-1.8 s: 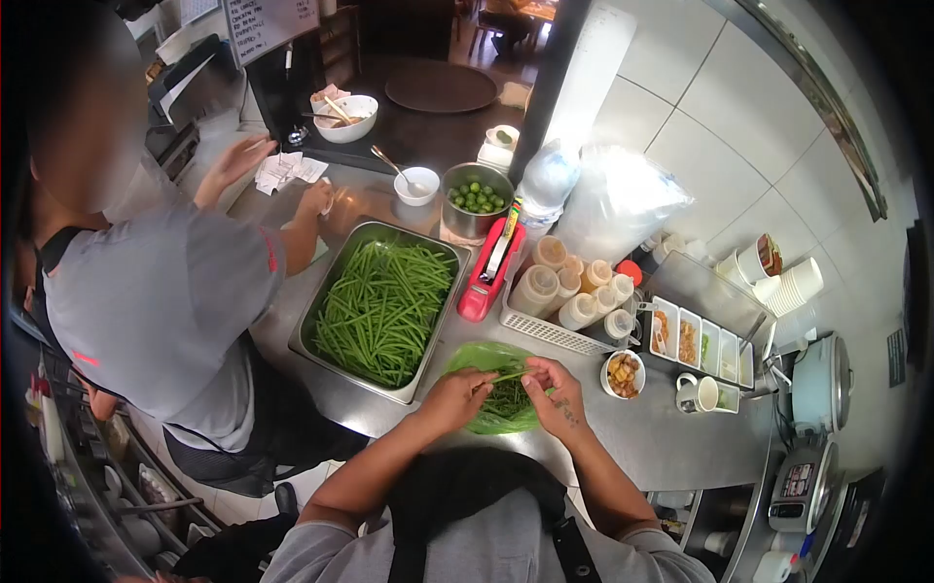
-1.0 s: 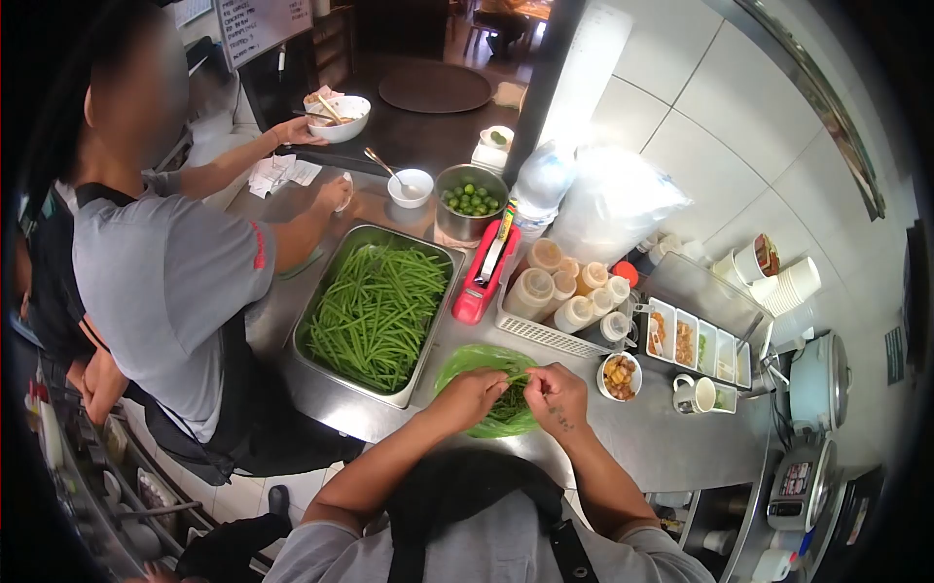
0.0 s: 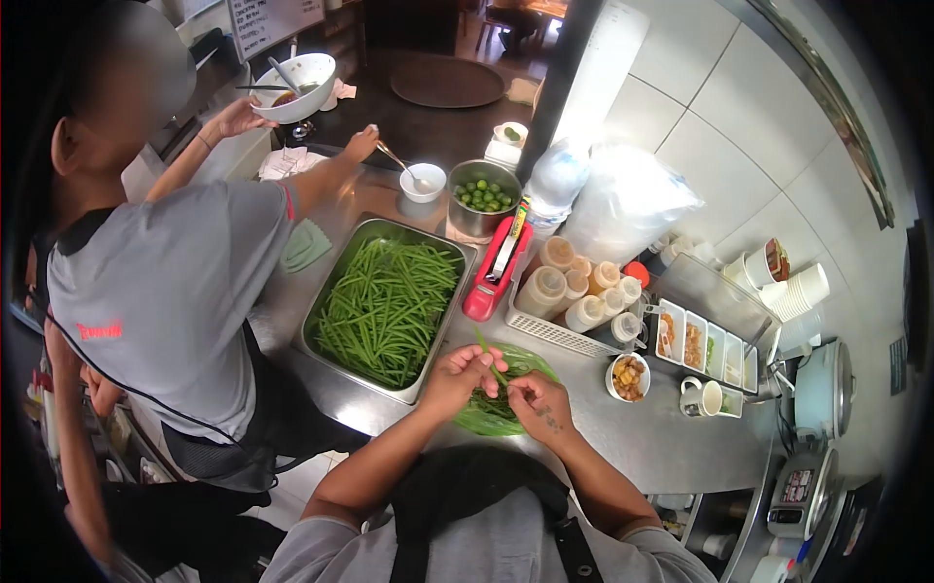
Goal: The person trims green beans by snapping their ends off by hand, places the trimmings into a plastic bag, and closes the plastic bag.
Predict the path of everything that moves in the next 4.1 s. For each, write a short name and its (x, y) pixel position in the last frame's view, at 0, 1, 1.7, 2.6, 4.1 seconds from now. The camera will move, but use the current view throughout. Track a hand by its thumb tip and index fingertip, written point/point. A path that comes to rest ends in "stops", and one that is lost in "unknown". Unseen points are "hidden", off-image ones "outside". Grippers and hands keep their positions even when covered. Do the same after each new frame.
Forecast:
green bean: hidden hidden hidden (508, 384) (480, 362)
left hand: (487, 355)/(498, 355) (393, 288)/(382, 273) (463, 392)/(467, 357) (493, 396)/(501, 381) (472, 359)/(487, 354)

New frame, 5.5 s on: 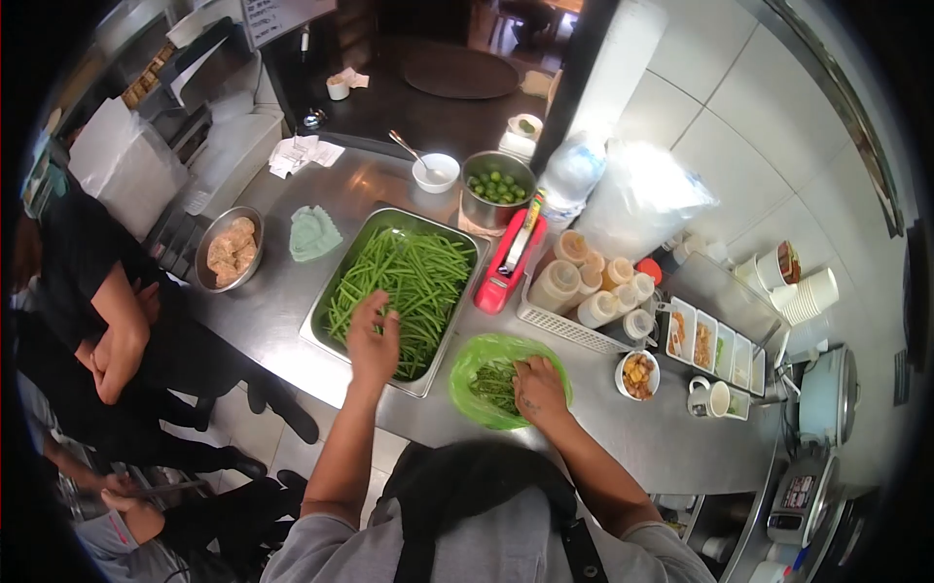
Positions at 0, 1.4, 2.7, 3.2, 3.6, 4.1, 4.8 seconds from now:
green bean: hidden (529, 394) (499, 368) (528, 398) hidden hidden hidden
left hand: (391, 314)/(385, 295) (521, 395)/(523, 385) (482, 355)/(493, 346) (510, 406)/(523, 391) (410, 276)/(409, 265) (507, 377)/(511, 361) (505, 392)/(505, 380)
right hand: (517, 379)/(516, 370) (531, 399)/(539, 392) (530, 397)/(524, 395) (545, 372)/(541, 377) (519, 398)/(523, 383) (506, 399)/(507, 384) (523, 391)/(523, 380)

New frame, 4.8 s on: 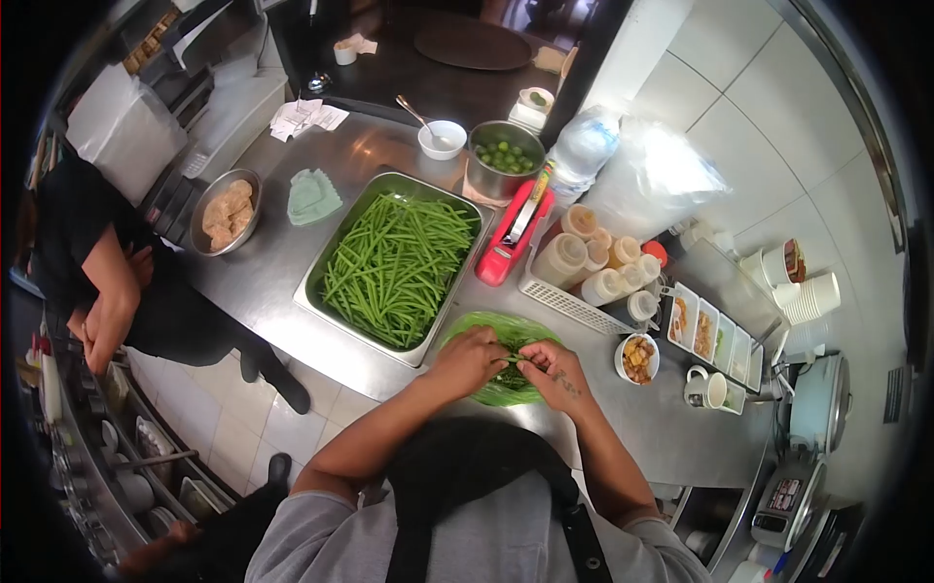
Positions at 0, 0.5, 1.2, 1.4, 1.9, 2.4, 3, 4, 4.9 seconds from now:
green bean: (512, 357) (508, 358) (513, 364) (494, 349) (513, 354) hidden hidden hidden hidden
green bean: hidden hidden hidden hidden hidden hidden (439, 306) (520, 353) (491, 331)
left hand: (504, 367)/(504, 355) (491, 367)/(490, 358) (498, 372)/(498, 367) (492, 345)/(493, 346) (504, 352)/(511, 345) (386, 274)/(387, 273) (430, 313)/(428, 299) (508, 361)/(515, 349) (473, 311)/(484, 314)
right hand: (522, 367)/(523, 355) (531, 363)/(529, 358) (554, 352)/(549, 349) (532, 368)/(529, 355) (528, 358)/(528, 361) (509, 376)/(518, 349) (499, 399)/(500, 377) (534, 357)/(535, 351) (514, 362)/(510, 358)

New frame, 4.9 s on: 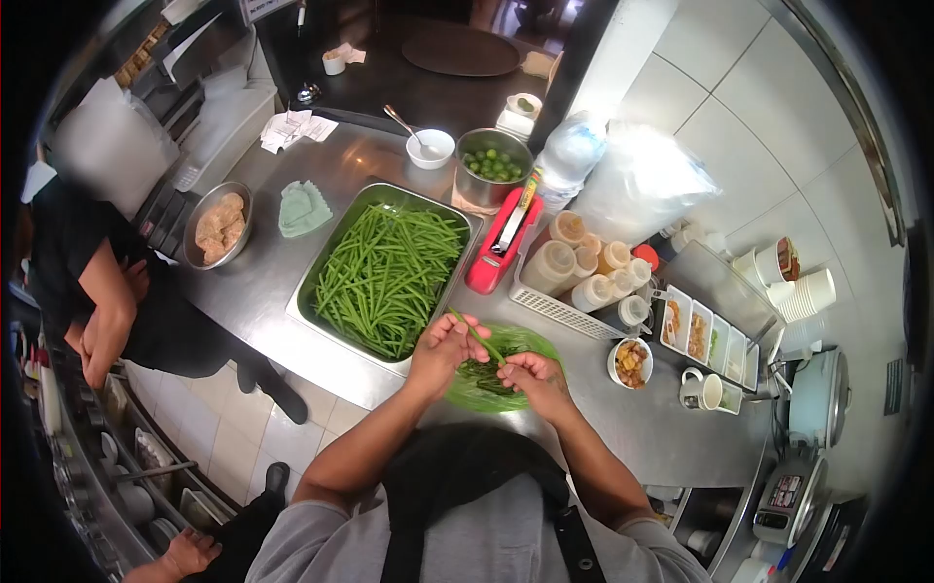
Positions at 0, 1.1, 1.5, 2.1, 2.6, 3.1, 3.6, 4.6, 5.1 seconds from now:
left hand: (462, 321)/(473, 324) (361, 287)/(377, 257) (486, 376)/(496, 359) (472, 366)/(479, 356) (485, 362)/(493, 360) (483, 344)/(490, 338) (467, 323)/(478, 331) (470, 331)/(482, 329) (470, 333)/(476, 334)
right hand: (505, 370)/(501, 367) (504, 372)/(507, 356) (502, 377)/(501, 366) (518, 373)/(518, 367) (520, 363)/(518, 356) (504, 374)/(494, 377) (491, 382)/(487, 380) (484, 385)/(482, 393) (465, 399)/(465, 394)

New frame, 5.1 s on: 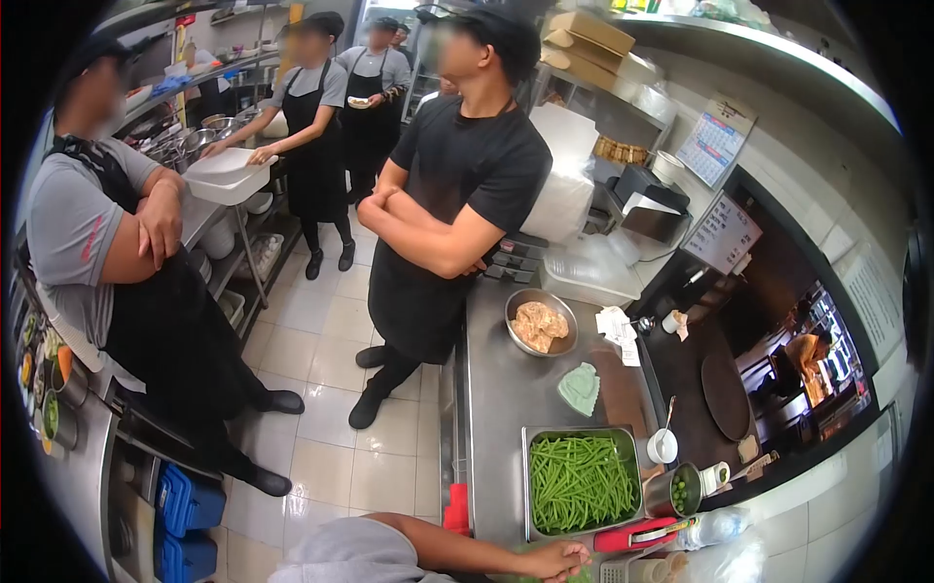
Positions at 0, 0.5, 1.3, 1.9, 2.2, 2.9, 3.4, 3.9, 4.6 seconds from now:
green bean: hidden hidden hidden hidden (579, 576) outside outside outside outside
left hand: (580, 558)/(578, 562) (559, 579)/(559, 580) outside outside (591, 559)/(597, 555) outside outside outside (590, 577)/(603, 571)
right hand: (546, 582)/(543, 581) (561, 580)/(556, 572) outside/(577, 572) outside/(584, 571) outside outside outside outside outside

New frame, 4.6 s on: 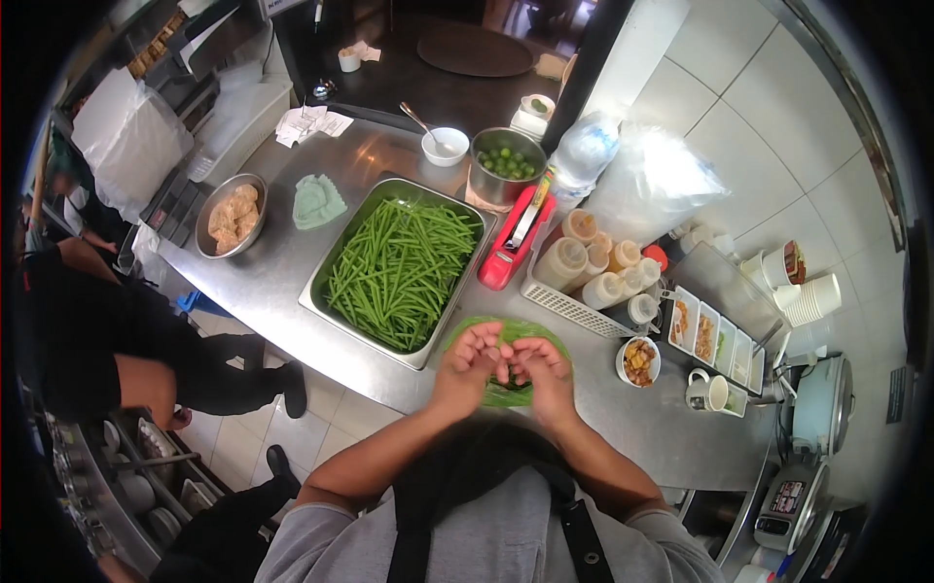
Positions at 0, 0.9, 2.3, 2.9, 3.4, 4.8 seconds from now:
left hand: (495, 351)/(500, 330) (501, 370)/(499, 354) (488, 362)/(486, 352) (498, 367)/(498, 360) (499, 358)/(503, 357) (423, 316)/(419, 303)
right hand: (523, 354)/(515, 347) (517, 358)/(518, 363) (513, 374)/(519, 368) (523, 353)/(521, 337) (533, 343)/(529, 338) (490, 386)/(486, 377)

